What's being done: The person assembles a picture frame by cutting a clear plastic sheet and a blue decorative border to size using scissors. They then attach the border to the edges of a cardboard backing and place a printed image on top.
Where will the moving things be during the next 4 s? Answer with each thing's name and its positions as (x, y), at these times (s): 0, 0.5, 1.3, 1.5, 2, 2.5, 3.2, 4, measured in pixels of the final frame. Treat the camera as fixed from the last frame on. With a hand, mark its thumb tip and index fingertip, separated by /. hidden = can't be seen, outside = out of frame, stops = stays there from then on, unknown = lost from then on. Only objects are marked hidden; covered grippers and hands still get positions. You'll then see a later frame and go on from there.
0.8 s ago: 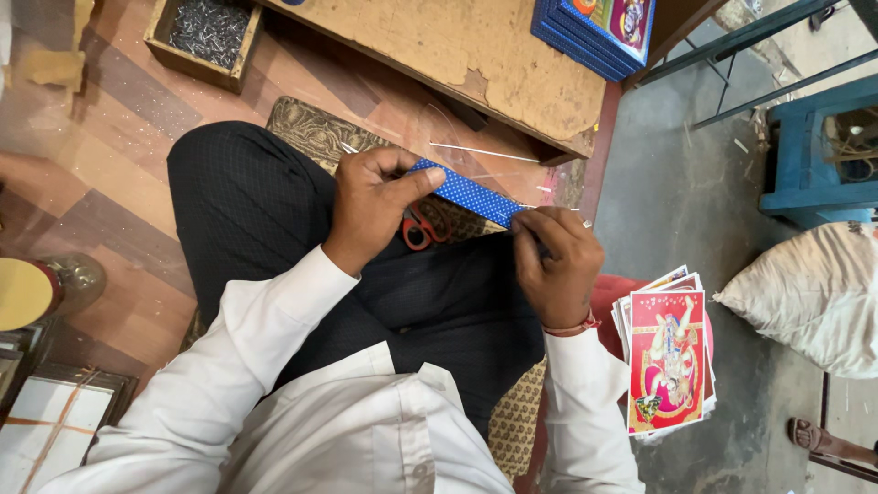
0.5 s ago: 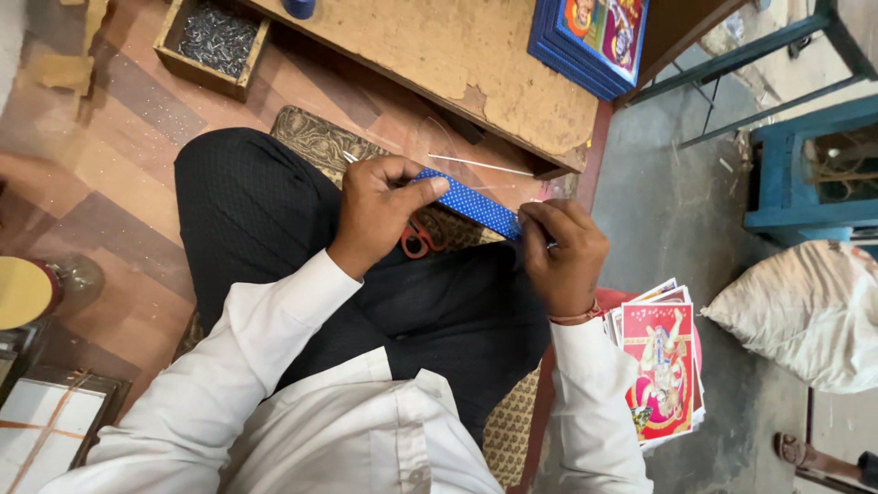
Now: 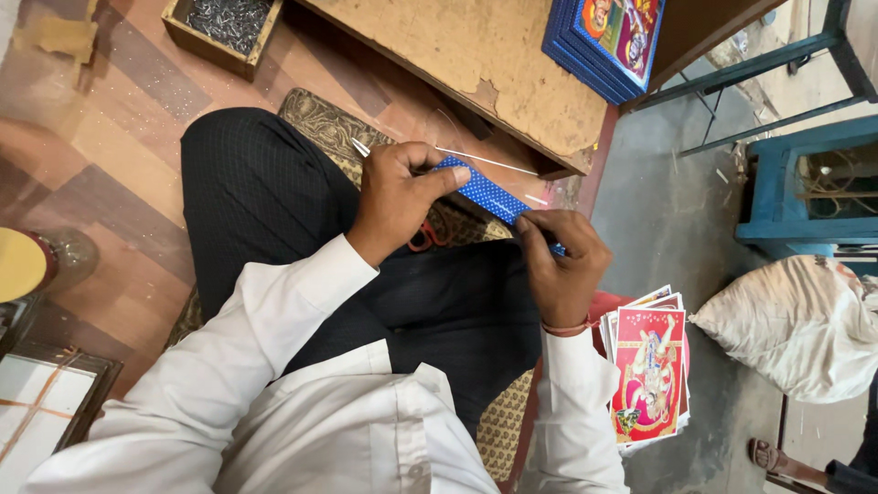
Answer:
blue dotted border strip: (494, 199) (491, 199) (496, 210) (502, 200) (485, 179) (469, 169) (465, 176) (499, 186)
glossy picture panel with backing: (473, 217) (470, 218) (472, 224) (483, 216) (467, 198) (456, 190) (452, 194) (490, 205)
left hand: (463, 174)/(456, 173) (462, 173)/(456, 173) (449, 178)/(442, 181) (451, 165)/(444, 170) (453, 147)/(446, 147) (436, 130)/(432, 135) (428, 127)/(429, 120) (490, 195)/(519, 157)
right hand: (526, 220)/(532, 216) (524, 219)/(528, 216) (569, 181)/(566, 182) (589, 131)/(593, 133) (495, 173)/(497, 186) (486, 164)/(495, 184) (483, 189)/(472, 164) (531, 247)/(535, 228)

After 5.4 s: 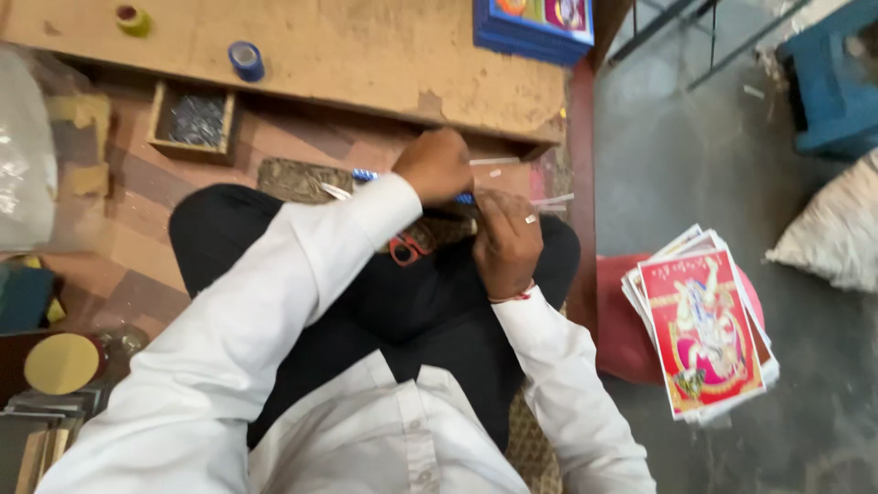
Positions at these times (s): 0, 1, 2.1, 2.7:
blue dotted border strip: (460, 198) (440, 153) (456, 167) (458, 175)
glossy picture panel with backing: (446, 214) (433, 183) (449, 195) (451, 195)
left hand: (477, 175)/(463, 174) (379, 145)/(383, 133) (445, 183)/(452, 155) (442, 178)/(457, 158)
right hand: (479, 213)/(480, 194) (514, 183)/(517, 170) (417, 243)/(436, 242) (397, 224)/(413, 230)

